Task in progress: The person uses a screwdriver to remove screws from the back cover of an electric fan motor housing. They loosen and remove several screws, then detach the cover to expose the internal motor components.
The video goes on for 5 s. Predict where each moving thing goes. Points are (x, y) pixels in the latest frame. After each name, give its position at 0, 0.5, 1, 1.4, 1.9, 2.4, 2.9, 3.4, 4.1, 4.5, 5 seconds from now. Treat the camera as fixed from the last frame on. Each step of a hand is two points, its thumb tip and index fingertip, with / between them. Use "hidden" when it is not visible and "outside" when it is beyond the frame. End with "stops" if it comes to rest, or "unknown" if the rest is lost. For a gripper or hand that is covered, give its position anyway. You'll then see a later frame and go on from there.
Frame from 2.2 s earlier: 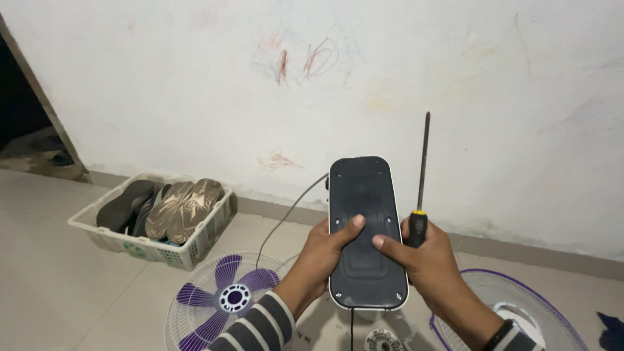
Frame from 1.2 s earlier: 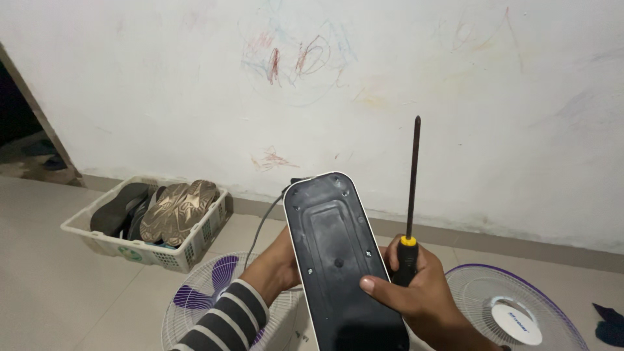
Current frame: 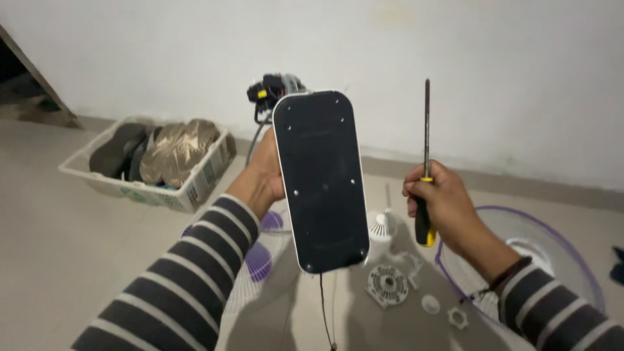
fan body with black back cover: (322, 181) (310, 210) (301, 224) (302, 229) (300, 229) (300, 231) (302, 233) (303, 236) (305, 234) (310, 237) (326, 239)
screwdriver with black and yellow handle: (426, 171) (448, 261) (428, 265) (432, 264) (429, 257) (431, 258) (431, 258) (433, 256) (437, 265) (454, 250) (466, 198)
white U-shaped mounting bracket: (416, 261) (416, 261) (416, 261) (416, 261) (416, 261) (416, 261) (416, 261) (416, 261) (421, 271) (428, 246) (435, 189)
left hand: (308, 114)/(329, 122) (300, 151)/(322, 164) (294, 168)/(315, 179) (293, 170)/(313, 180) (293, 171)/(311, 181) (293, 175)/(312, 183) (294, 175)/(312, 185) (297, 179)/(313, 187) (296, 178)/(312, 189) (302, 182)/(317, 191) (323, 178)/(339, 190)
right hand: (411, 182)/(408, 183) (431, 263)/(436, 275) (410, 279)/(427, 274) (412, 279)/(423, 280) (408, 274)/(423, 271) (411, 275)/(424, 274) (416, 275)/(426, 272) (414, 275)/(431, 272) (420, 277)/(431, 282) (438, 245)/(439, 255) (441, 201)/(443, 199)

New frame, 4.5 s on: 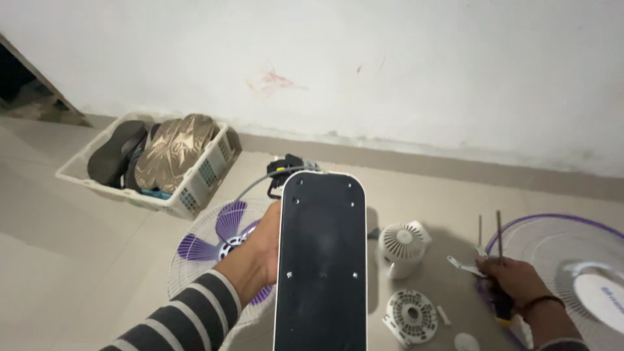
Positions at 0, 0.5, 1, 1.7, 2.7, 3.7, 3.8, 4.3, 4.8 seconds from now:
fan body with black back cover: (322, 273) (341, 283) (357, 276) (378, 293) (393, 290) (388, 284) (387, 283) (380, 281) (379, 273)
screwdriver with black and yellow handle: (501, 268) (530, 217) (542, 81) (521, 36) (461, 112) (453, 132) (459, 138) (446, 139) (455, 133)
white U-shaped mounting bracket: (471, 268) (493, 215) (486, 107) (462, 70) (413, 154) (381, 136) (384, 136) (381, 147) (399, 147)
left hand: (312, 199)/(330, 212) (337, 199)/(357, 217) (352, 188)/(379, 202) (383, 184)/(416, 214) (392, 188)/(434, 212) (379, 171)/(420, 193) (378, 171)/(417, 194) (371, 169)/(412, 206) (307, 137)/(392, 196)
right hand: (481, 261)/(482, 273) (494, 221)/(496, 216) (476, 105)/(472, 111) (446, 80)/(436, 97) (406, 154)/(416, 132) (391, 148)/(406, 129) (390, 147)/(412, 159) (388, 154)/(402, 176) (402, 147)/(422, 175)

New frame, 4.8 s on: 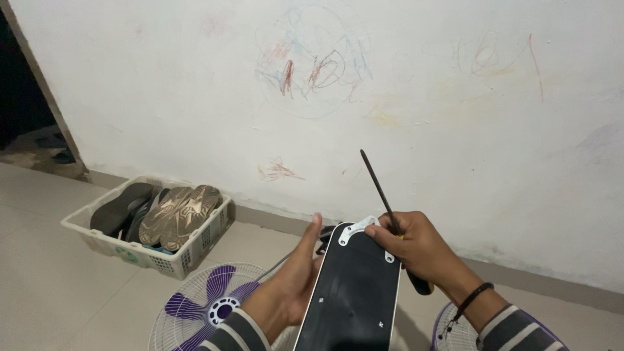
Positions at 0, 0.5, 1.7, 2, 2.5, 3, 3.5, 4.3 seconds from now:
fan body with black back cover: (353, 304) (360, 316) (329, 282) (329, 277) (332, 274) (325, 272) (309, 265) (270, 266)
screwdriver with black and yellow handle: (396, 225) (392, 239) (386, 235) (385, 233) (386, 232) (381, 228) (382, 225) (369, 306)
white U-shaped mounting bracket: (368, 228) (366, 241) (330, 199) (329, 198) (332, 197) (328, 193) (313, 185) (272, 202)
left hand: (318, 218)/(362, 257) (356, 251)/(350, 262) (313, 214)/(313, 217) (310, 212)/(315, 216) (312, 212)/(313, 211) (306, 207)/(309, 209) (292, 200)/(295, 206) (253, 218)/(259, 229)
right hand: (369, 229)/(379, 247) (368, 243)/(371, 254) (351, 224)/(351, 226) (351, 223)/(350, 220) (353, 223)/(351, 218) (349, 219)/(347, 215) (373, 200)/(349, 206) (352, 309)/(349, 309)

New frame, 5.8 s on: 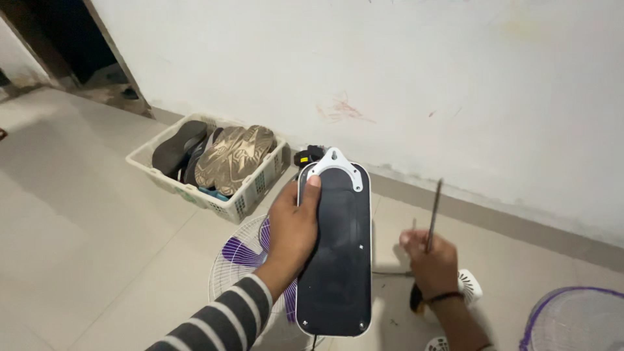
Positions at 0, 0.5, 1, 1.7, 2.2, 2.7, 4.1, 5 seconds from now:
fan body with black back cover: (333, 248) (369, 257) (397, 272) (411, 277) (414, 278) (391, 268) (367, 262) (433, 273)
screwdriver with black and yellow handle: (428, 249) (463, 198) (497, 201) (482, 222) (502, 217) (502, 238) (444, 294) (549, 226)
white U-shaped mounting bracket: (334, 161) (377, 159) (409, 167) (426, 170) (428, 169) (399, 165) (370, 170) (439, 156)
small silver screw: hidden (409, 189) (437, 184) (447, 184) (455, 183) (424, 180) (392, 185) (470, 176)
left hand: (315, 179)/(316, 197) (353, 176)/(353, 189) (383, 184)/(380, 198) (400, 187)/(393, 204) (404, 186)/(396, 202) (377, 182)/(368, 195) (350, 187)/(346, 210) (412, 178)/(404, 192)
right hand: (405, 240)/(405, 242) (414, 190)/(413, 187) (446, 187)/(448, 184) (453, 193)/(462, 188) (456, 189)/(464, 185) (484, 215)/(467, 216) (425, 290)/(428, 288) (491, 204)/(495, 196)

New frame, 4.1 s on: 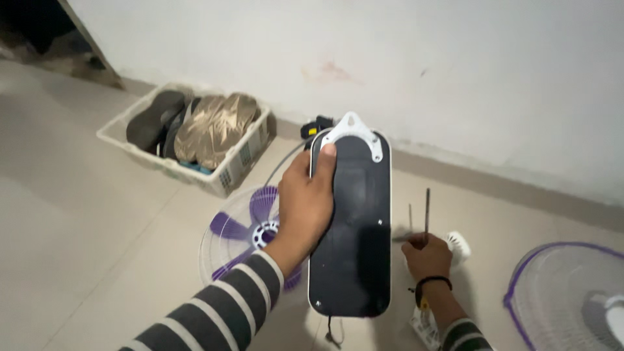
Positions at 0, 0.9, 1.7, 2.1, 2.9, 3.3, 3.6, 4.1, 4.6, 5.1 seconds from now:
fan body with black back cover: (350, 222) (415, 230) (423, 239) (429, 245) (413, 235) (414, 234) (399, 229) (354, 226) (333, 239) (331, 237)
screwdriver with black and yellow handle: (425, 248) (533, 177) (519, 177) (502, 186) (496, 193) (489, 191) (518, 171) (444, 220) (393, 286) (394, 282)
white U-shaped mounting bracket: (351, 128) (423, 108) (434, 115) (444, 119) (420, 109) (421, 112) (401, 113) (363, 119) (342, 154) (338, 151)
small silver screw: (374, 143) (455, 129) hidden hidden (453, 129) (451, 130) (432, 132) (389, 136) (362, 169) (358, 165)
small silver screw: hidden (467, 154) (468, 159) hidden hidden hidden (435, 151) (389, 155) (362, 183) (359, 181)
left hand: (331, 147)/(328, 171) (395, 134)/(387, 150) (407, 140)/(396, 164) (414, 146)/(401, 167) (393, 135)/(383, 158) (396, 134)/(383, 163) (376, 134)/(368, 162) (338, 137)/(333, 153) (321, 170)/(319, 197) (317, 167)/(318, 188)
right hand: (407, 245)/(410, 243) (476, 157)/(481, 149) (477, 158)/(496, 163) (465, 157)/(487, 165) (463, 160)/(472, 148) (455, 156)/(470, 152) (472, 145)/(474, 145) (426, 212)/(422, 211) (383, 287)/(387, 288) (390, 285)/(391, 291)

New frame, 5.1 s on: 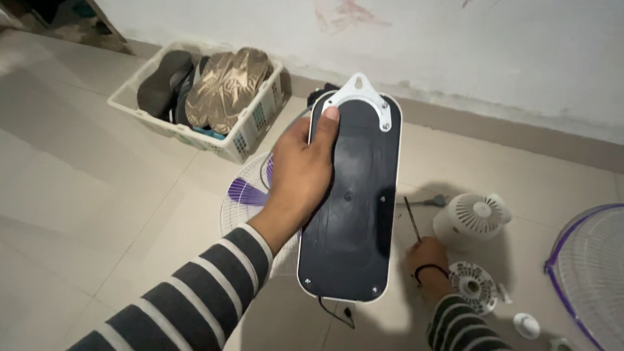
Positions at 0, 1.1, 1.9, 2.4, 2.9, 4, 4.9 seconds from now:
fan body with black back cover: (350, 196) (472, 210) (495, 220) (497, 224) (503, 226) (484, 230) (348, 200)
screwdriver with black and yellow handle: (420, 242) outside (582, 78) (573, 62) (584, 77) (553, 81) (430, 199)
white U-shaped mounting bracket: (358, 90) (493, 68) (461, 94) (463, 99) (462, 96) (450, 101) (366, 82)
small silver screw: (384, 106) hidden hidden hidden hidden hidden (395, 100)
small silver screw: (385, 127) (537, 130) hidden hidden hidden hidden (393, 122)
small silver screw: hidden (538, 54) hidden hidden (488, 91) hidden (336, 93)
left hand: (332, 111)/(334, 138) (453, 103)/(439, 122) (482, 108)/(454, 133) (492, 111)/(455, 134) (498, 116)/(455, 136) (479, 119)/(447, 121) (337, 102)/(327, 139)
right hand: (415, 245)/(417, 250) (563, 48)/(555, 37) (515, 86)/(511, 71) (501, 91)/(500, 68) (518, 101)/(530, 86) (503, 94)/(504, 73) (416, 205)/(416, 206)

